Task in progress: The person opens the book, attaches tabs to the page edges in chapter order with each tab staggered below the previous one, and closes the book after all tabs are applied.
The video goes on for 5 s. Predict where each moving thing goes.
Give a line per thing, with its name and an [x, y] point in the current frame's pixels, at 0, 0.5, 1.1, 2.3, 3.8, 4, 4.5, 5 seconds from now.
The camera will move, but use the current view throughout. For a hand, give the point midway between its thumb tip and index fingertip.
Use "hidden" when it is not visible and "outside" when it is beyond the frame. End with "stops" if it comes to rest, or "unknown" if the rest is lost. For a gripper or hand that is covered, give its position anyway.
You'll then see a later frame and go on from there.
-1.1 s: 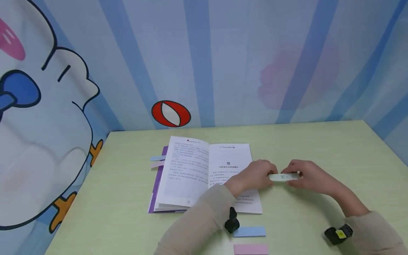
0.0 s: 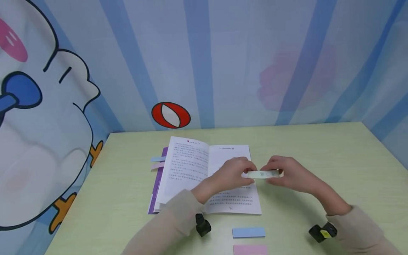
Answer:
green sticky tab pad: [261, 174] [256, 176] [250, 179] [245, 177] [243, 177] [243, 177] [244, 177] [247, 177]
green tab with handwriting: [262, 174] [257, 175] [251, 178] [246, 176] [245, 175] [245, 175] [247, 176] [249, 176]
left hand: [251, 174] [246, 175] [240, 178] [238, 175] [237, 174] [238, 174] [239, 175] [241, 175]
right hand: [258, 173] [253, 174] [247, 178] [249, 172] [251, 174] [251, 174] [252, 174] [255, 173]

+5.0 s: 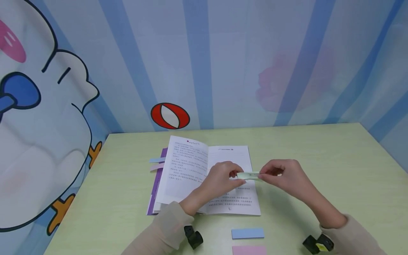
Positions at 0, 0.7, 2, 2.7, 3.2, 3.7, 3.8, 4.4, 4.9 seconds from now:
green sticky tab pad: [247, 176] [255, 178] [271, 217] [270, 220] stops
green tab with handwriting: [249, 175] [255, 172] [261, 167] [260, 168] [260, 168] [257, 177] [257, 178] [259, 181] [259, 183]
left hand: [241, 175] [244, 176] [258, 211] [257, 213] [245, 184] [239, 177] [239, 179] [241, 184] [247, 188]
right hand: [255, 172] [261, 168] [267, 164] [265, 164] [265, 165] [261, 169] [261, 171] [263, 174] [262, 176]

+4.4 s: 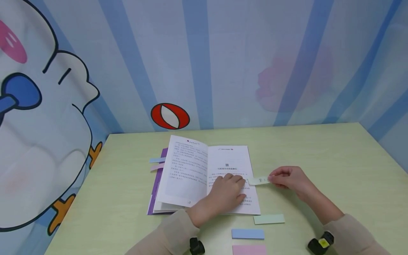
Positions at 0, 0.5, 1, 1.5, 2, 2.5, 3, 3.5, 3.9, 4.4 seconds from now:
left hand: [242, 183] [247, 187] [250, 189] [252, 188] [246, 185] [247, 188] [250, 190] [253, 184] [246, 183] [247, 190]

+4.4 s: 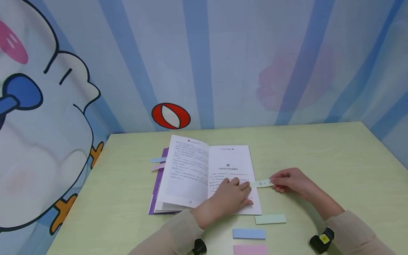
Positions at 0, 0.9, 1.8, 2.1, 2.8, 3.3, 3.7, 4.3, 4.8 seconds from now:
left hand: [248, 190] [213, 162] [156, 154] [148, 167] [155, 178] [157, 179] [158, 178] [158, 177] [161, 172]
right hand: [264, 176] [266, 169] [246, 159] [238, 159] [218, 165] [206, 170] [204, 171] stops

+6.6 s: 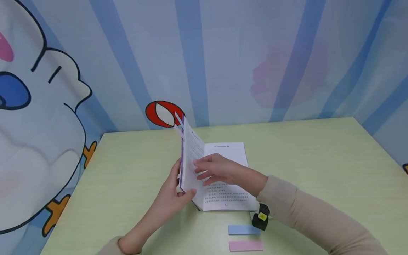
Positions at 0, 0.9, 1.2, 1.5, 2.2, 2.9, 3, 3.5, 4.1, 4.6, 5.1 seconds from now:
purple paperback book: [214, 172] [219, 174] [219, 174] [220, 173] [222, 170] [225, 172] stops
left hand: [191, 168] [204, 179] [204, 181] [206, 182] [210, 186] [215, 191] [214, 191] [216, 193] [216, 190] [218, 180] [219, 179]
right hand: [194, 161] [199, 156] [200, 157] [205, 157] [224, 160] [241, 170] [242, 171] [245, 174] [246, 165] [227, 172] [227, 174]

